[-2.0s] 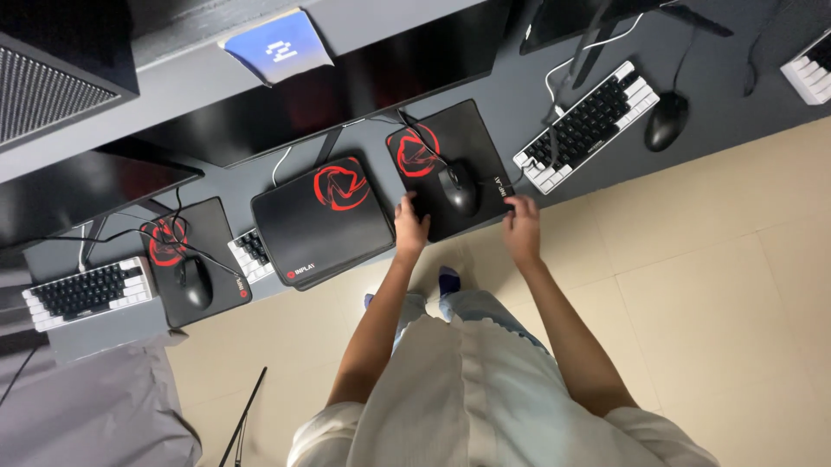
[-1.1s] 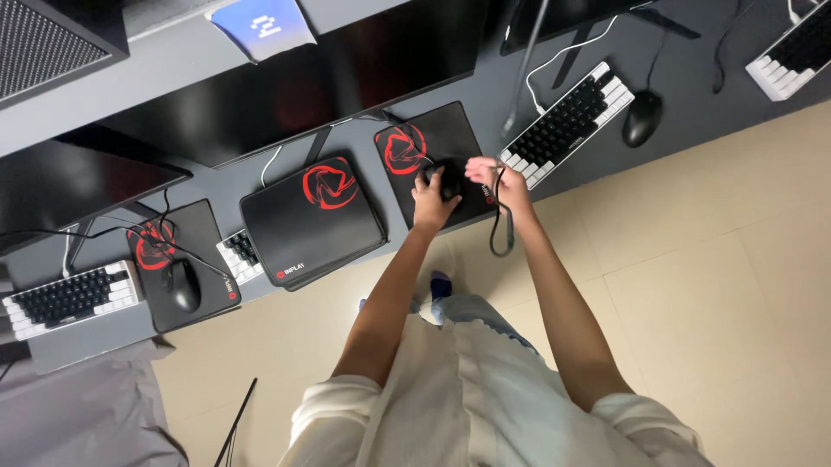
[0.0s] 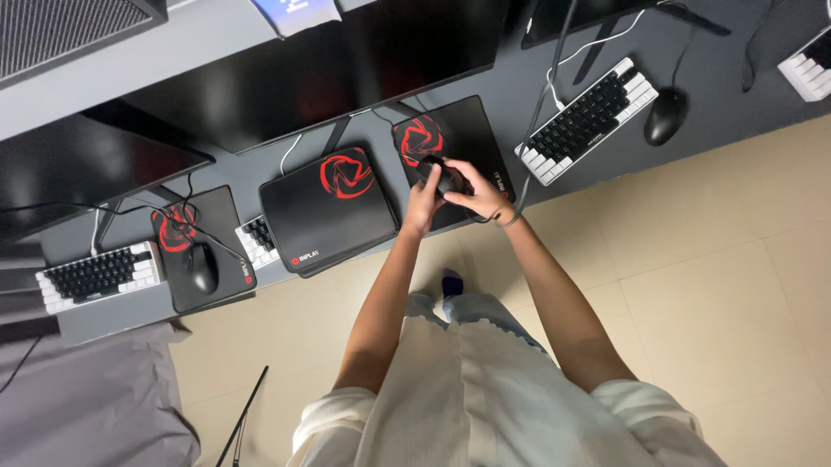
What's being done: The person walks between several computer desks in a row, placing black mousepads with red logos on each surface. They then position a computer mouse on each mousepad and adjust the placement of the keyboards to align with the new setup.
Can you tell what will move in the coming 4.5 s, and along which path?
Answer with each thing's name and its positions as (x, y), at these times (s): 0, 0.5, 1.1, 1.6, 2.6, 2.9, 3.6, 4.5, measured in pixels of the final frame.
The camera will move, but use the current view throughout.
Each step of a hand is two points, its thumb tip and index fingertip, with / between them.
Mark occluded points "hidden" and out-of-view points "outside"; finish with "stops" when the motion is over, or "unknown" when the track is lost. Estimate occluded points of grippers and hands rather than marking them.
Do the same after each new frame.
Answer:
black mousepad with red logo: (453, 163) (453, 163) (453, 163) (452, 146) (445, 145) (443, 144) (435, 145) (435, 166)
black wired mouse: (441, 178) (431, 194) (438, 172) (450, 170) stops
left hand: (434, 167)/(444, 173) (411, 185)/(418, 185) (439, 169)/(415, 155) (444, 225)/(440, 213) (429, 222)/(434, 211) (433, 220)/(434, 213) (443, 221)/(441, 209) (430, 216)/(428, 212)
right hand: (446, 197)/(446, 161) (460, 201)/(456, 187) (477, 182)/(476, 168) (495, 189)/(506, 187) (496, 186)/(502, 187) (495, 185)/(502, 187) (500, 182)/(507, 181) (480, 194)/(482, 188)

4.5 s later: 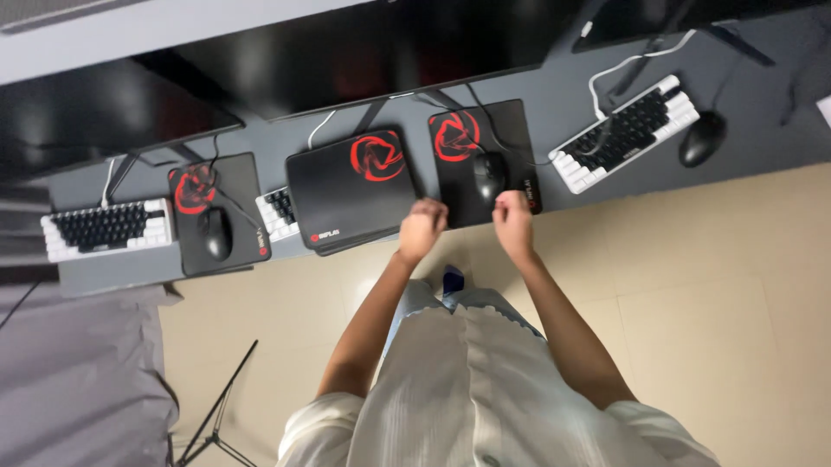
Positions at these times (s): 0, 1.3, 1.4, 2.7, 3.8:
stack of black mousepads with red logos: (353, 188) (295, 207) (297, 207) (343, 195) (367, 200)
white keyboard with black keys: (277, 213) (367, 203) (367, 203) (418, 197) (403, 333)
left hand: (448, 220)/(445, 216) (295, 223)/(299, 212) (295, 222)/(300, 214) (328, 210)/(333, 198) (351, 217)/(356, 203)
right hand: (500, 202)/(502, 196) (396, 231)/(376, 189) (399, 232)/(379, 180) (442, 220)/(432, 168) (494, 190)/(505, 172)

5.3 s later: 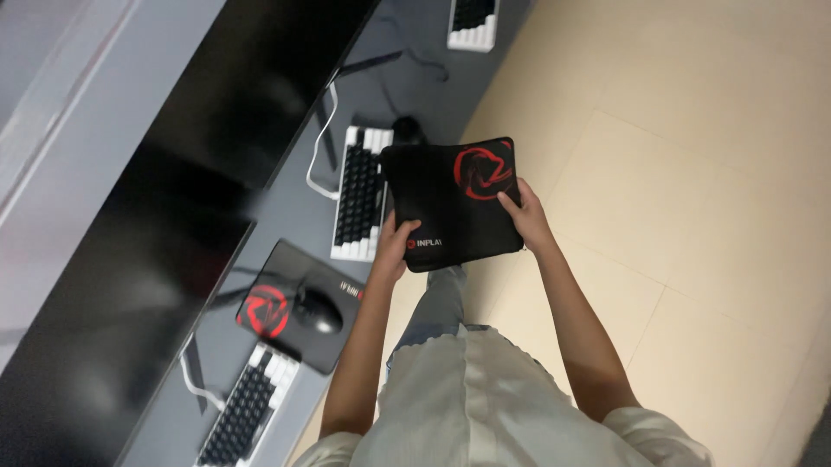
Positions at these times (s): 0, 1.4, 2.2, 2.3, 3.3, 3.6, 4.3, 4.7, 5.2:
stack of black mousepads with red logos: (453, 204) (438, 73) (438, 74) (436, 76) (377, 139) stops
black mousepad with red logo: hidden hidden hidden hidden (350, 267) (350, 268) (363, 235) (370, 229) (382, 222)
left hand: (417, 223)/(415, 206) (415, 177)/(390, 166) (416, 166)/(402, 165) (417, 165)/(402, 166) (380, 288)/(381, 284) (388, 289)/(382, 286) (397, 255)/(392, 248) (396, 265)/(401, 257) (413, 260)/(413, 247)
right hand: (498, 193)/(499, 178) (466, 100)/(468, 73) (472, 109)/(488, 93) (470, 112)/(485, 99) (335, 242)/(332, 235) (321, 214)/(318, 211) (368, 222)/(353, 202) (406, 223)/(404, 197) (388, 186)/(378, 172)

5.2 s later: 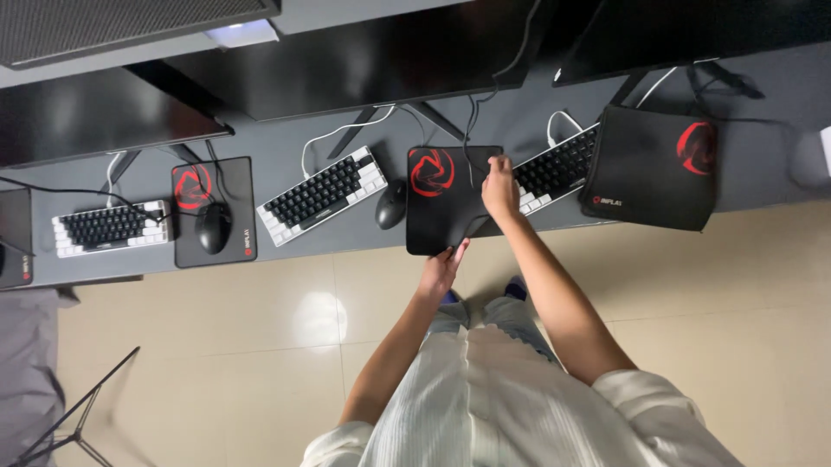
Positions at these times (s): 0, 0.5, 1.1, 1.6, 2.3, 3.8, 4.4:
black mousepad with red logo: (453, 198) (448, 202) (471, 190) (465, 173) (442, 180) (471, 157) (477, 155)
white keyboard with black keys: (561, 169) (561, 169) (561, 169) (561, 169) (563, 163) (614, 146) (614, 146)
left hand: (449, 247)/(457, 238) (440, 252)/(446, 246) (454, 235)/(458, 231) (447, 229)/(457, 239) (415, 233)/(410, 224) (451, 226)/(449, 226) (460, 224)/(458, 222)
right hand: (486, 176)/(489, 159) (481, 162)/(495, 155) (497, 149)/(500, 140) (479, 163)/(489, 145) (481, 179)/(483, 173) (504, 188)/(511, 190) (515, 186)/(522, 185)

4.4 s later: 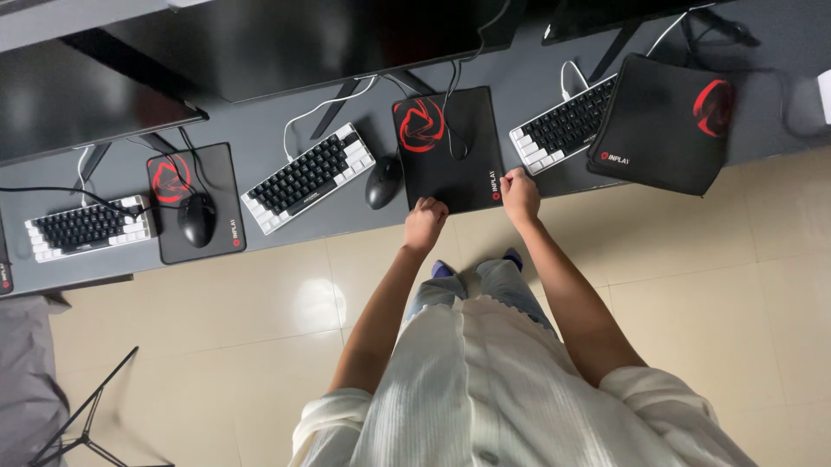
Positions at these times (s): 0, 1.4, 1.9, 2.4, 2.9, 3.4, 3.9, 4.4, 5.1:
black mousepad with red logo: (448, 150) (295, 106) stops
black wired mouse: (383, 182) (445, 164) (302, 113) stops
white keyboard with black keys: (308, 179) (308, 179) (308, 179) (336, 190) (358, 193) (390, 190) (397, 190) (406, 190) (222, 117)
left hand: (446, 216)/(444, 214) (456, 181)/(421, 157) (397, 193)/(373, 178) (328, 213)/(308, 214) (343, 204)/(324, 198) (356, 202)/(340, 194) (358, 204)/(340, 194) (375, 200)/(346, 185) (452, 183)/(458, 171)
right hand: (502, 177)/(510, 176) (463, 233)/(453, 211) (434, 216)/(429, 201) (418, 179)/(425, 163) (450, 194)/(455, 182) (468, 195)/(475, 182) (469, 193)/(476, 178) (471, 194)/(480, 176) (489, 193)/(494, 177)

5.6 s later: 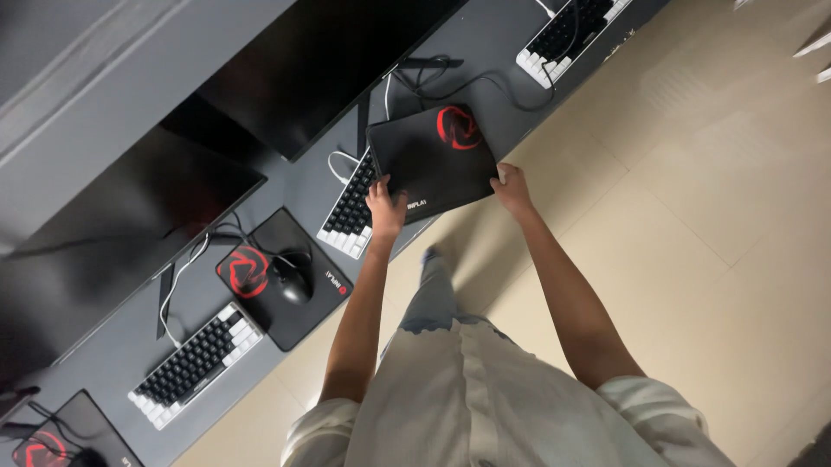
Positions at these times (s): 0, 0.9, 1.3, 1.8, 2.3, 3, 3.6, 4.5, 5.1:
stack of black mousepads with red logos: (434, 161) (406, 193) stops
black mousepad with red logo: hidden (414, 208) (414, 220) (448, 220) (462, 200) (433, 158) (434, 150) (433, 158) (427, 154)
left hand: (404, 193)/(386, 174) (407, 173)/(403, 156) (405, 188)/(402, 185) (412, 182)/(419, 178) (442, 166)/(444, 148) (413, 185)/(388, 160) (453, 218)/(443, 204) (452, 225)/(451, 218) (444, 216)/(443, 204)
right hand: (492, 176)/(499, 162) (479, 170)/(476, 158) (479, 166)/(473, 148) (478, 167)/(472, 152) (453, 141)/(448, 133) (503, 189)/(498, 183) (487, 190)/(489, 185) stops

